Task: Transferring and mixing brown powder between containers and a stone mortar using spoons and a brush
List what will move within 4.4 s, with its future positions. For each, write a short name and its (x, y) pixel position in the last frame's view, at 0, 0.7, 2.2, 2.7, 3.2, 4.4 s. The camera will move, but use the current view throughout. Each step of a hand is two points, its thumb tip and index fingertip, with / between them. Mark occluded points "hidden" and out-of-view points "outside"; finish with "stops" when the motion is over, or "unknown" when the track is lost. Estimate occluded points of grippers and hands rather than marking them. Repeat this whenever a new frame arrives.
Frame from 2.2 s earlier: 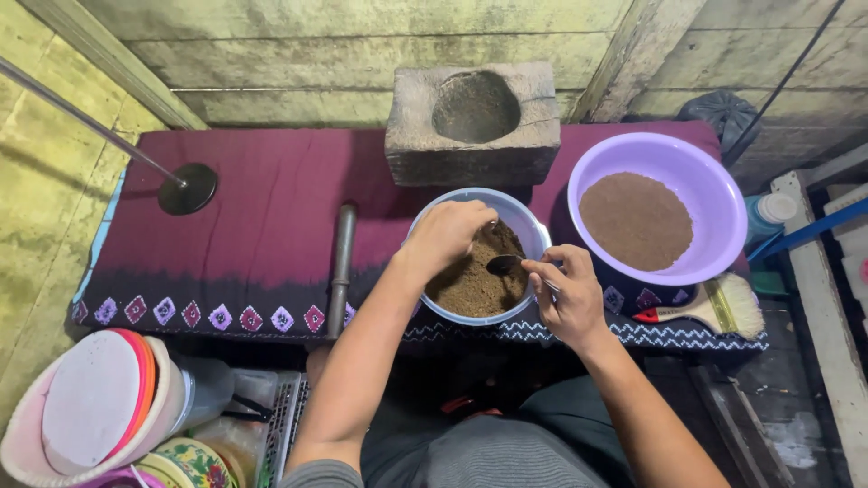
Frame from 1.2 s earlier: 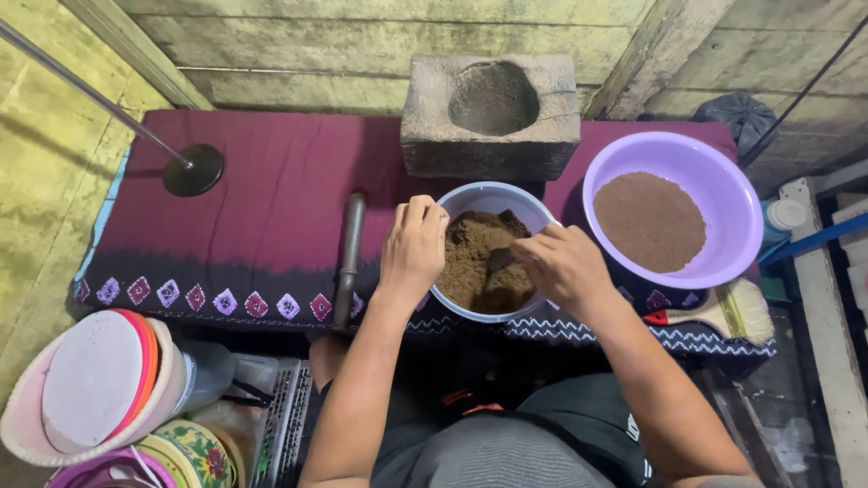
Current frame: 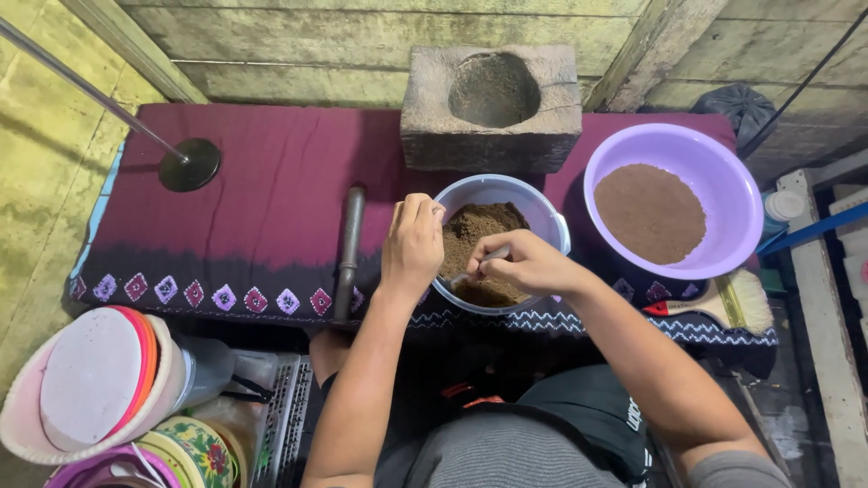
metal spoon: (487, 262) (486, 258) (499, 201) (503, 224) hidden (501, 253)
right hand: (483, 268)/(473, 276) (487, 263)/(483, 260) (506, 220)/(501, 213) (502, 246)/(507, 248) (487, 252)/(492, 251) (511, 252)/(503, 257)

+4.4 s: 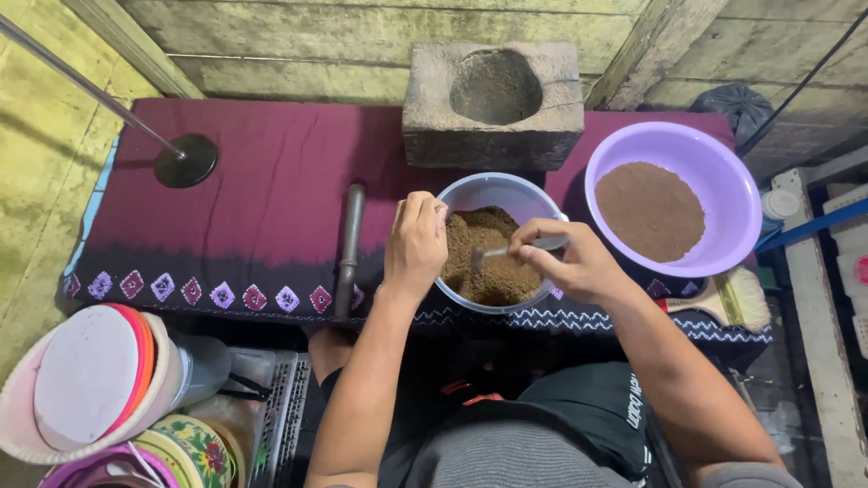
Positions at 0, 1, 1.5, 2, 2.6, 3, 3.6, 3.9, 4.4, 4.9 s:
light blue plastic bucket: (495, 243) (495, 241) (494, 242) (495, 241) (501, 242) (500, 242) (499, 243) (496, 245) (495, 245) (319, 227)
metal spoon: (506, 251) (503, 256) (471, 239) (498, 252) (534, 270) (535, 269) (504, 273) (538, 237) (287, 213) (287, 213)
long metal spoon: hidden hidden hidden hidden hidden hidden hidden (434, 219) (183, 227) (183, 227)
left hand: (441, 211)/(440, 218) (443, 212)/(441, 219) (441, 212)/(440, 219) (442, 210)/(439, 218) (500, 190)/(498, 188) (494, 227)/(490, 231) (466, 207)/(458, 212) (446, 209)/(446, 201) (446, 243)/(424, 210) (270, 251)/(238, 221)
right hand: (516, 250)/(508, 255) (514, 248)/(513, 251) (479, 240)/(469, 235) (532, 259)/(528, 251) (539, 264)/(540, 269) (543, 262)/(541, 268) (524, 269)/(530, 273) (550, 220)/(553, 224) (556, 254)/(573, 213) (372, 225)/(380, 164)

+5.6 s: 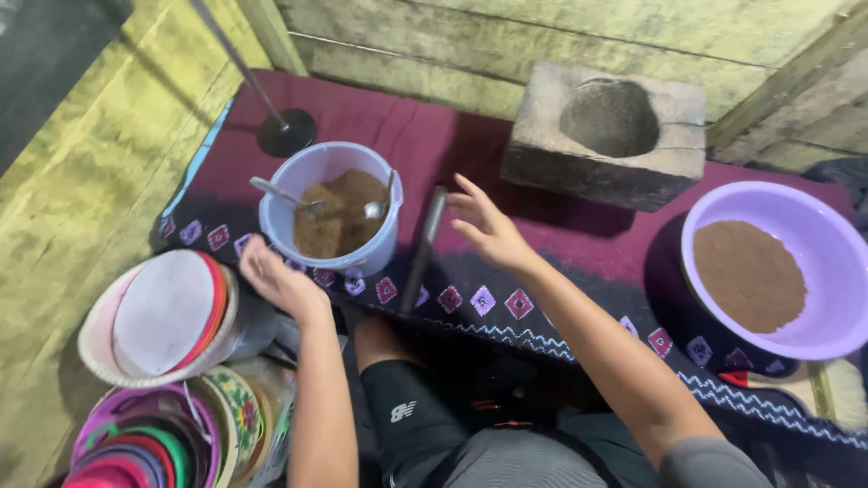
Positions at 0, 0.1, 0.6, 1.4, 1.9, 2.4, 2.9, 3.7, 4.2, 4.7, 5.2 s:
rectangular stone mortar: (605, 134) (605, 134) (605, 134) (609, 143) (610, 177) (586, 253) stops
paintbrush with red-tipped handle: (806, 388) (806, 388) (806, 388) (806, 388) (806, 388) (806, 388) (806, 388) outside (713, 254) (671, 204) (619, 241)
left hand: (261, 249)/(256, 238) (301, 274)/(323, 279) (512, 104)/(510, 103) (543, 108)/(540, 99) (554, 120)/(551, 130) (519, 207)/(516, 208) (494, 225)/(494, 190) (484, 236)/(488, 203) (506, 237)/(497, 197) (496, 234)/(487, 199) (498, 237)/(489, 200)
right hand: (453, 224)/(458, 175) (518, 229)/(514, 201) (719, 143)/(720, 133) (706, 124)/(714, 104) (717, 155)/(718, 136) (695, 233)/(687, 210) (729, 361)/(713, 339) (865, 416)/(865, 427) (724, 261)/(740, 248) (674, 211)/(685, 217) (647, 249)/(647, 246)

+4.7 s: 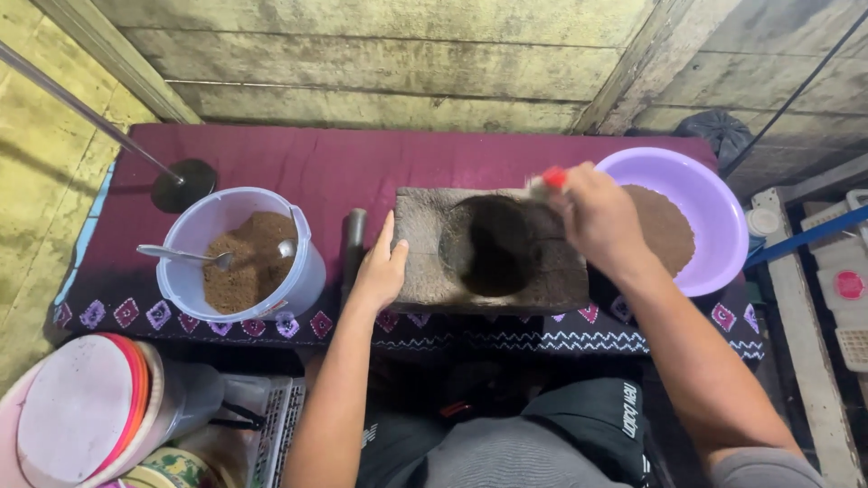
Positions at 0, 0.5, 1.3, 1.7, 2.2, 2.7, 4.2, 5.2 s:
paintbrush with red-tipped handle: (549, 188) (510, 231) (499, 200) (452, 246) (443, 209) (474, 233) (499, 229) (473, 226)
left hand: (403, 247)/(391, 215) (405, 250)/(392, 216) (396, 235)/(394, 215) (380, 232)/(379, 209) (384, 230)/(392, 209) (394, 234)/(395, 216) (427, 204)/(428, 185) (426, 206)/(425, 193)
right hand: (552, 195)/(561, 198) (533, 234)/(532, 231) (501, 214)/(491, 201) (460, 260)/(470, 257) (456, 225)/(451, 215) (472, 249)/(465, 227) (501, 233)/(498, 224) (495, 236)/(478, 235)

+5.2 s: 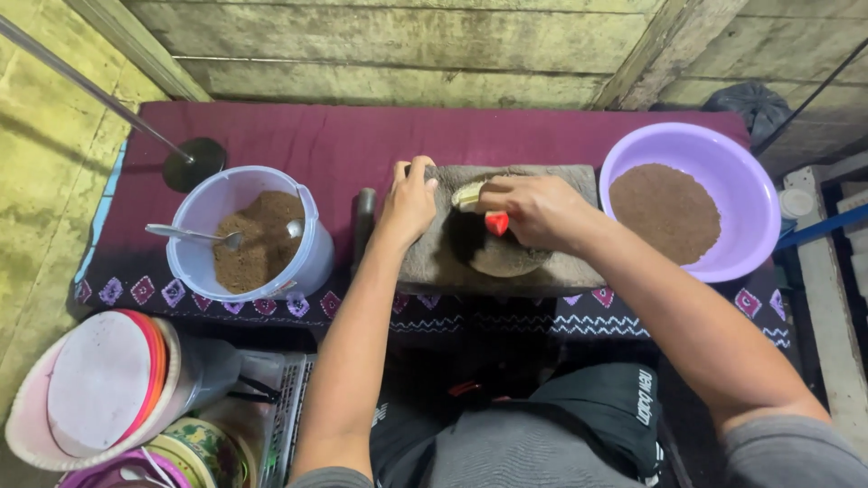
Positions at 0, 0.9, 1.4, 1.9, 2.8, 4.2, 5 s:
paintbrush with red-tipped handle: (481, 205) (504, 187) (499, 219) (506, 230) (486, 258) (482, 248) (490, 240)
left hand: (433, 184)/(432, 170) (435, 184)/(433, 171) (435, 183)/(433, 169) (434, 184)/(434, 171) (434, 200)/(433, 184) (432, 202)/(431, 187) (434, 195)/(431, 179)
right hand: (504, 215)/(487, 214) (507, 200)/(523, 197) (504, 230)/(518, 222) (515, 239)/(520, 232) (490, 269)/(494, 261) (492, 261)/(502, 252) (491, 246)/(500, 239)

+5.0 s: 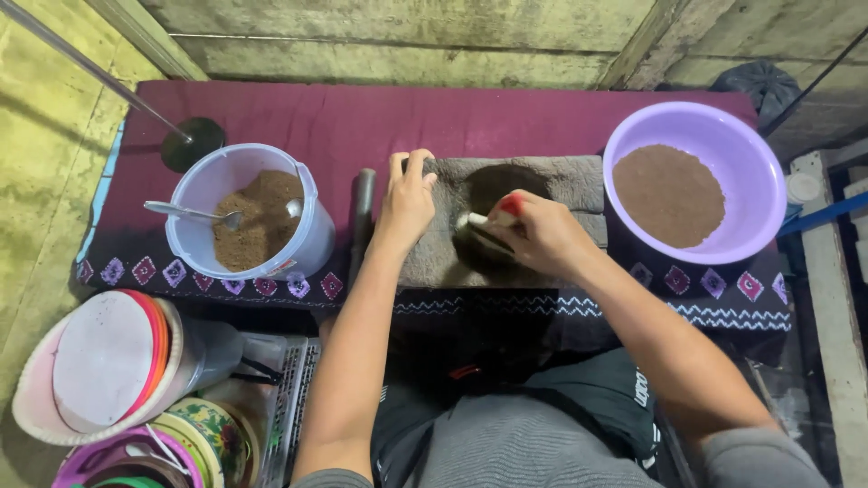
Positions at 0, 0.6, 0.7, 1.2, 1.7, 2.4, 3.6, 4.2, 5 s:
paintbrush with red-tipped handle: (490, 222) (498, 225) (484, 221) (476, 223) (456, 228) (490, 195) (516, 181) (503, 223) (509, 241)
left hand: (434, 177)/(432, 161) (426, 175)/(432, 160) (427, 176)/(432, 163) (426, 178)/(432, 163) (419, 176)/(417, 150) (418, 165)/(425, 152) (417, 166)/(422, 153) (417, 163)/(422, 152) (415, 177)/(421, 166)
right hand: (491, 228)/(500, 222) (513, 229)/(512, 227) (496, 228)/(502, 223) (481, 230)/(497, 220) (469, 238)/(469, 231) (468, 212)/(491, 193) (510, 183)/(522, 173) (496, 235)/(507, 217) (519, 255)/(512, 242)

